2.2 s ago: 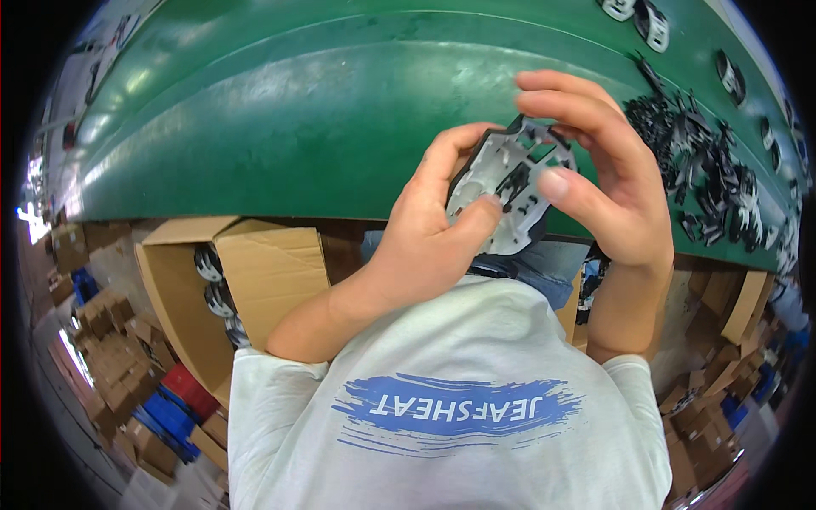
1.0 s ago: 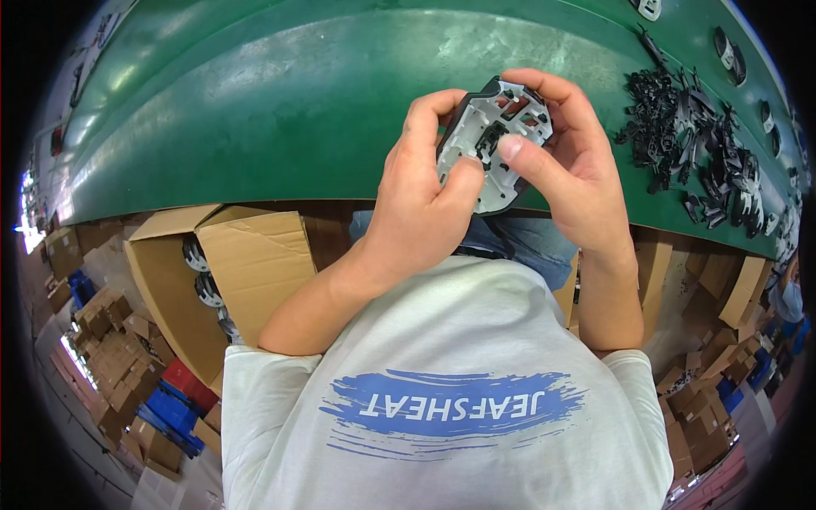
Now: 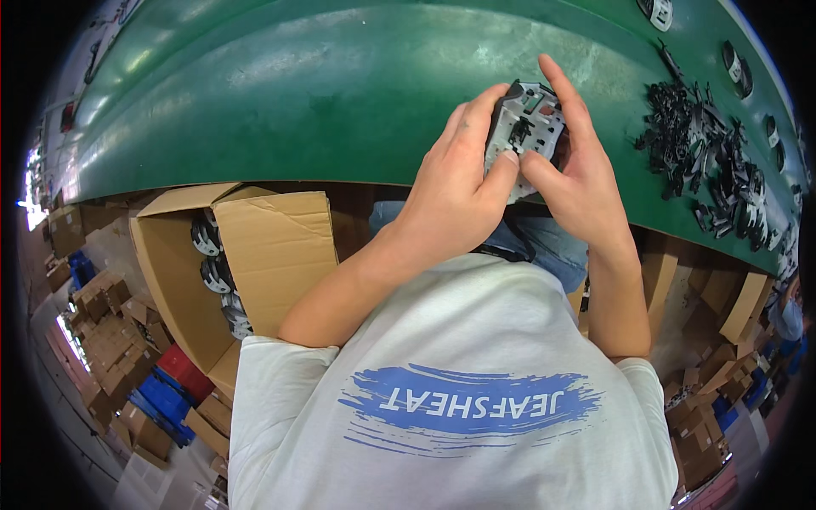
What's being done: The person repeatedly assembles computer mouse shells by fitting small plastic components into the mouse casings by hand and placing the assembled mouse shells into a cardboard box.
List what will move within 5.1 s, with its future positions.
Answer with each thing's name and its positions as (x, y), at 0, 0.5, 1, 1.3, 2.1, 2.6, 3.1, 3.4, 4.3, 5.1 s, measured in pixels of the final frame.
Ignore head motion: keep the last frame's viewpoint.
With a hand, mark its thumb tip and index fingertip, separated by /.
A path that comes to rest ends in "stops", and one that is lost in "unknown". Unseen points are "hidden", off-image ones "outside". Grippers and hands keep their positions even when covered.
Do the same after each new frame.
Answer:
black and grey mouse shell: (525, 138) (486, 127) (216, 201) (186, 272) hidden hidden hidden hidden hidden hidden
black and grey mouse shell: outside outside outside outside outside outside (511, 57) (532, 97) (544, 144) (554, 143)
small black plastic insert: (520, 133) (486, 123) (214, 198) hidden hidden hidden hidden hidden hidden hidden
small black plastic insert: hidden hidden hidden hidden hidden hidden (586, 124) (560, 108) hidden (562, 138)
left hand: (494, 152)/(494, 88) (427, 115)/(463, 89) (192, 229)/(203, 177) (196, 272)/(177, 272) (193, 152)/(179, 142) outside (465, 50)/(491, 34) (466, 78)/(532, 69) (536, 131)/(553, 103) (548, 159)/(555, 110)
right hand: (532, 155)/(542, 66) (522, 150)/(505, 46) (511, 88)/(505, 27) (667, 93)/(666, 61) (629, 88)/(630, 79) (589, 145)/(604, 136) (592, 140)/(601, 114) (586, 125)/(583, 88) (578, 162)/(569, 142) (585, 137)/(595, 127)

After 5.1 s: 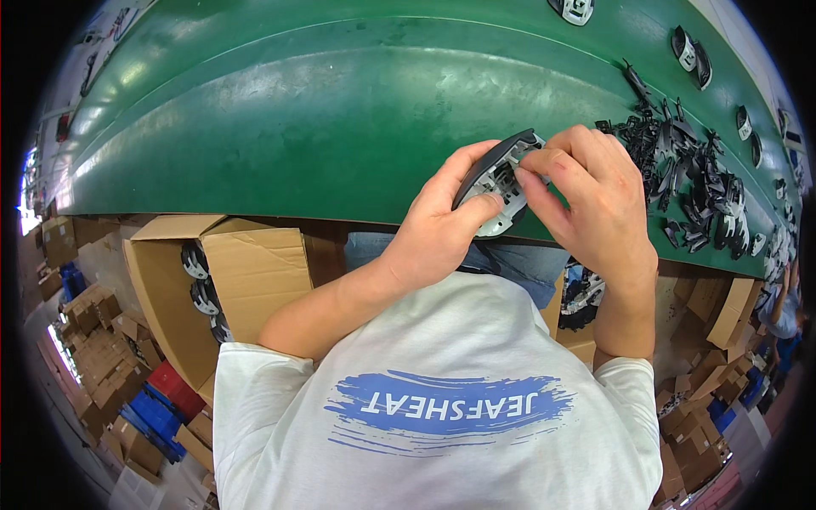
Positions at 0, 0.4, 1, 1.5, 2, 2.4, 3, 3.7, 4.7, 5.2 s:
black and grey mouse shell: (500, 182) (505, 191) (499, 183) (506, 176) (504, 183) (495, 185) (496, 193) (487, 191) (489, 191) (482, 195)
small black plastic insert: (506, 178) (510, 188) (498, 180) (505, 177) (503, 180) (496, 181) (495, 196) (487, 185) (489, 190) (481, 195)
left hand: (494, 199)/(505, 148) (498, 212)/(506, 154) (487, 204)/(489, 141) (491, 196)/(497, 136) (488, 194)/(497, 150) (483, 198)/(489, 155) (481, 209)/(486, 165) (479, 202)/(476, 163) (472, 206)/(473, 162) (467, 207)/(462, 157)
right hand: (529, 175)/(538, 166) (529, 188)/(541, 181) (530, 191)/(536, 184) (535, 186)/(539, 179) (531, 189)/(533, 178) (525, 188)/(530, 178) (515, 202)/(523, 198) (511, 202)/(522, 166) (495, 215)/(509, 153) (492, 210)/(497, 144)

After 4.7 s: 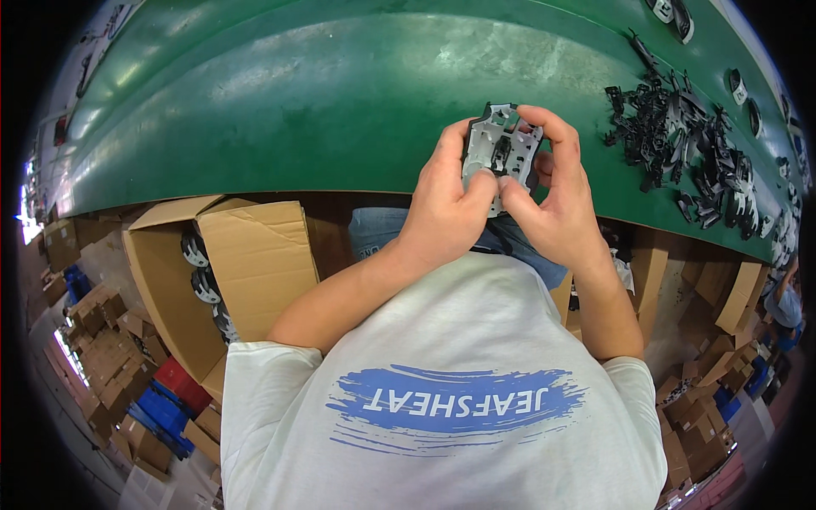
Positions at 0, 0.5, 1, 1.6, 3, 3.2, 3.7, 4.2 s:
black and grey mouse shell: (501, 153) (495, 158) (479, 158) (380, 148) hidden hidden hidden hidden
black and grey mouse shell: outside outside outside outside outside outside outside (457, 74)
small black plastic insert: (501, 153) (492, 159) (475, 151) (381, 138) hidden hidden hidden hidden
left hand: (484, 170)/(483, 126) (478, 173)/(471, 121) (467, 170)/(461, 109) (327, 119)/(406, 111) (286, 20)/outside outside outside (419, 60)/(464, 56)
right hand: (508, 179)/(521, 114) (504, 175)/(508, 104) (486, 173)/(482, 91) (425, 172)/(408, 63) (482, 92)/(474, 77) (569, 110)/(569, 95) (605, 96)/(610, 86) (533, 75)/(536, 57)

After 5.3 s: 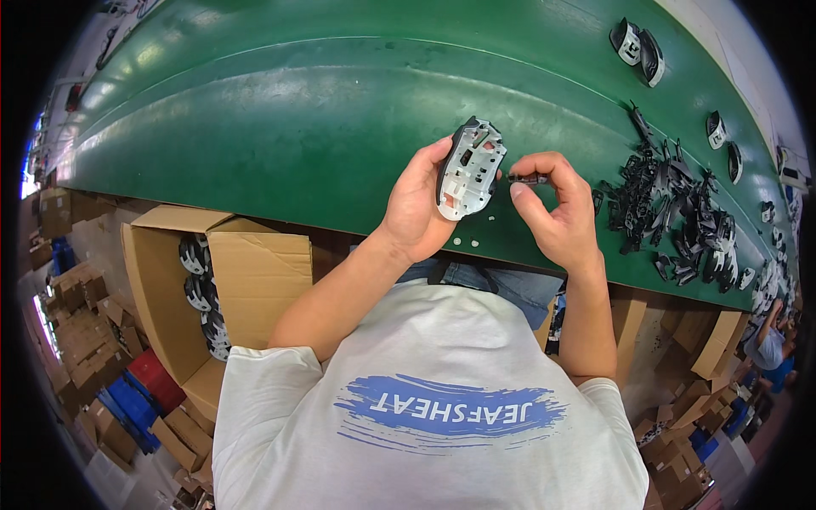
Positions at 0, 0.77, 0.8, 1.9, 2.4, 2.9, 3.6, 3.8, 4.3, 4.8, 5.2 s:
black and grey mouse shell: (469, 168) (469, 174) (469, 174) (471, 184) (477, 189) (486, 195) (487, 203) (487, 205) (495, 203) (497, 188) (483, 188)
small black plastic insert: (528, 178) (493, 191) (492, 191) (480, 195) (480, 187) (486, 186) (484, 207) (484, 204) (491, 204) (498, 189) (484, 188)
left hand: (439, 140)/(483, 136) (438, 143)/(483, 141) (437, 143)/(482, 141) (439, 152)/(482, 145) (446, 159)/(487, 146) (458, 164)/(496, 147) (465, 173)/(501, 160) (465, 175)/(502, 162) (468, 175)/(506, 164) (484, 206)/(483, 155) (469, 198)/(468, 153)
right hand: (513, 190)/(518, 171) (496, 201)/(492, 184) (495, 200)/(491, 184) (499, 204)/(498, 192) (496, 212)/(494, 201) (501, 189)/(506, 179) (494, 205)/(499, 195) (505, 210)/(506, 197) (506, 220)/(524, 164) (499, 212)/(535, 150) (490, 216)/(515, 151)

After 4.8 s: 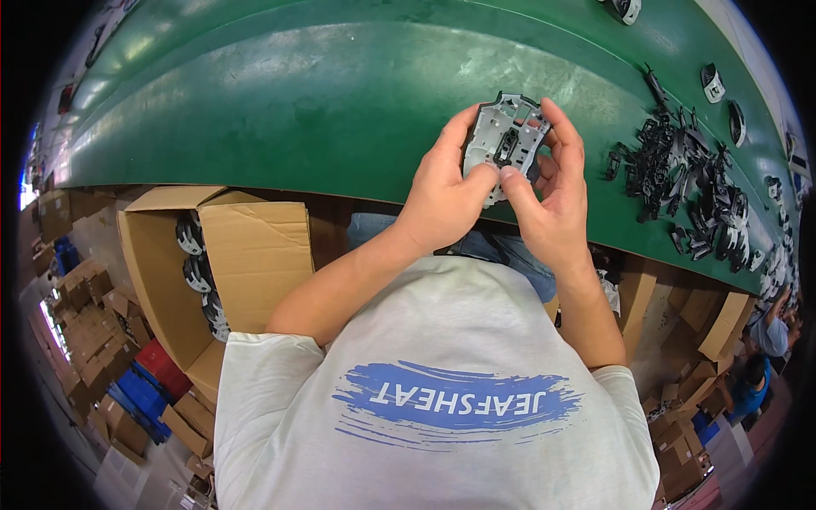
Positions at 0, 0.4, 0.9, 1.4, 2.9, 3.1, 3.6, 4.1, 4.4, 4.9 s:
black and grey mouse shell: (506, 144) (491, 145) (499, 151) (503, 147) (508, 158) (465, 167) (366, 119) (309, 129) (220, 190) (191, 303)
small black plastic insert: (507, 145) (492, 145) (495, 153) (495, 149) (510, 146) (466, 163) (370, 109) (308, 122) hidden hidden
small black plastic insert: (553, 121) (553, 121) (553, 121) (553, 121) (553, 121) (553, 121) (558, 130) (562, 137) (573, 133) hidden
left hand: (493, 163)/(490, 110) (475, 156)/(473, 108) (478, 166)/(479, 117) (480, 162)/(479, 111) (468, 154)/(507, 119) (408, 144)/(472, 133) (285, 100)/(375, 80) (260, 135)/(303, 95) (199, 210)/(199, 173) (198, 305)/(185, 310)
right hand: (510, 169)/(547, 103) (500, 175)/(524, 104) (503, 170)/(518, 110) (503, 168)/(514, 104) (517, 206)/(562, 87) (503, 207)/(533, 95) (507, 116)/(518, 102) (543, 132)/(560, 127) (557, 127)/(565, 117) (570, 116)/(574, 104)

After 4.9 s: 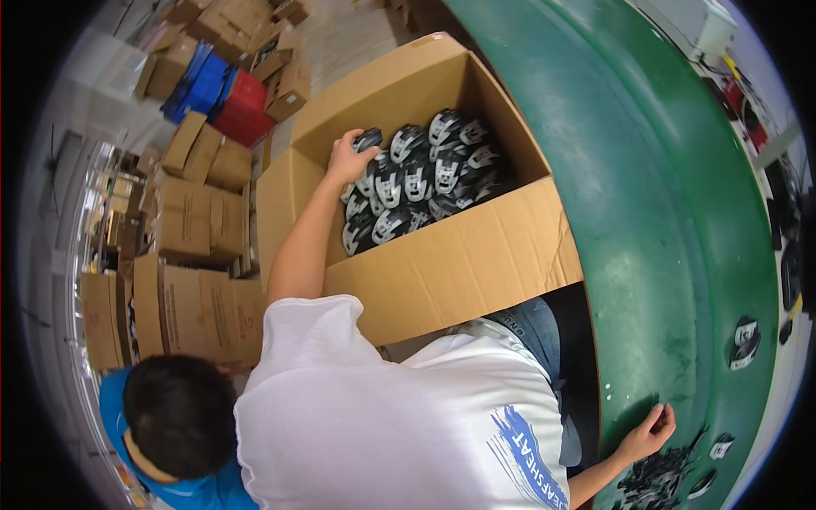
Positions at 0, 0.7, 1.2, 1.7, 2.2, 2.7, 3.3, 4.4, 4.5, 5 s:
black and grey mouse shell: (367, 140) (348, 194) (344, 183) hidden hidden hidden hidden hidden hidden hidden
black and grey mouse shell: (746, 333) (746, 333) (746, 333) (746, 333) (746, 333) (749, 308) (750, 298) (722, 359) (721, 355) (723, 344)
small black plastic insert: hidden hidden hidden hidden hidden hidden hidden hidden (697, 386) (703, 363)
left hand: (371, 150)/(354, 133) (359, 205)/(341, 184) (352, 162)/(334, 148) (574, 146)/(557, 114) (598, 167)/(607, 132) (739, 311)/(755, 289) (741, 287)/(758, 264) (724, 329)/(728, 330) (726, 326)/(729, 331) (730, 313)/(732, 328)
right hand: (660, 405)/(666, 403) (664, 407)/(670, 405) (666, 420)/(665, 425) (664, 416)/(661, 421) (643, 406)/(640, 415) (663, 390)/(658, 395) (666, 386)/(661, 395) (715, 379)/(712, 376) (718, 388)/(714, 384) (714, 376)/(715, 371)

